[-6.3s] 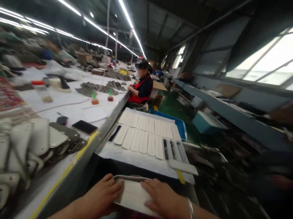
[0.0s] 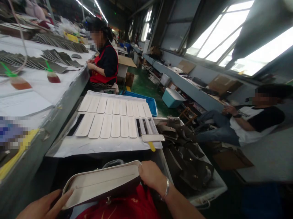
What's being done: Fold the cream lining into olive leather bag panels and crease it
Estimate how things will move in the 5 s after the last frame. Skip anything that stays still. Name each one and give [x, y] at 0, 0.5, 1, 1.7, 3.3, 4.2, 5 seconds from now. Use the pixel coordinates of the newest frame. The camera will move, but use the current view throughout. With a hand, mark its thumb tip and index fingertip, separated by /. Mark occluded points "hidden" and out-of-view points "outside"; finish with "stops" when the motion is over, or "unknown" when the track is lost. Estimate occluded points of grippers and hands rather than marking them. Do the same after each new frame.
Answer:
olive leather bag panel with cream lining: [103, 184] [111, 179] [112, 178] [113, 179] [111, 180] [100, 183] [106, 185]
right hand: [140, 167]/[143, 175] [138, 169]/[141, 180] [141, 171]/[140, 180] [141, 168]/[142, 180] [141, 170]/[142, 180] [136, 171]/[141, 176] [137, 171]/[141, 175]

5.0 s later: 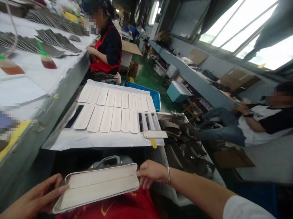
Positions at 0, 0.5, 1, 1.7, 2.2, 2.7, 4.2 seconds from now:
olive leather bag panel with cream lining: [99, 187] [102, 186] [111, 188] [104, 186] [102, 186] [95, 187] [100, 188]
right hand: [135, 173]/[139, 178] [136, 171]/[136, 161] [135, 172]/[132, 171] [125, 169]/[120, 166] [110, 170]/[106, 172] [87, 173]/[82, 176] [134, 194]/[132, 198]

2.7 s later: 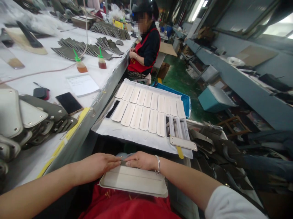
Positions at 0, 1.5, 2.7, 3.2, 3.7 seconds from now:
olive leather bag panel with cream lining: [134, 180] [137, 181] [135, 173] stops
left hand: [113, 169]/[126, 166] [152, 196]/[151, 199] [138, 184]/[136, 182] [135, 181]/[133, 184] [130, 179]/[129, 180]
right hand: [127, 164]/[122, 165] [167, 202]/[164, 205] [155, 184]/[146, 193] [145, 180]/[139, 192] [136, 182]/[131, 195]

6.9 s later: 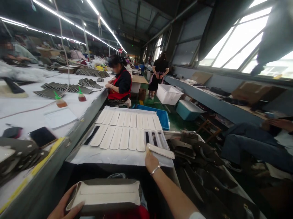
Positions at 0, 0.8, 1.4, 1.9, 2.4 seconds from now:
olive leather bag panel with cream lining: hidden [101, 198] [114, 197] [111, 187] [115, 187]
yellow plastic creasing tool: [153, 171] [123, 218] [153, 190] [146, 181] [141, 175]
right hand: [146, 157]/[147, 156] outside [156, 178]/[157, 188] [140, 168]/[143, 176] [133, 168]/[137, 174]

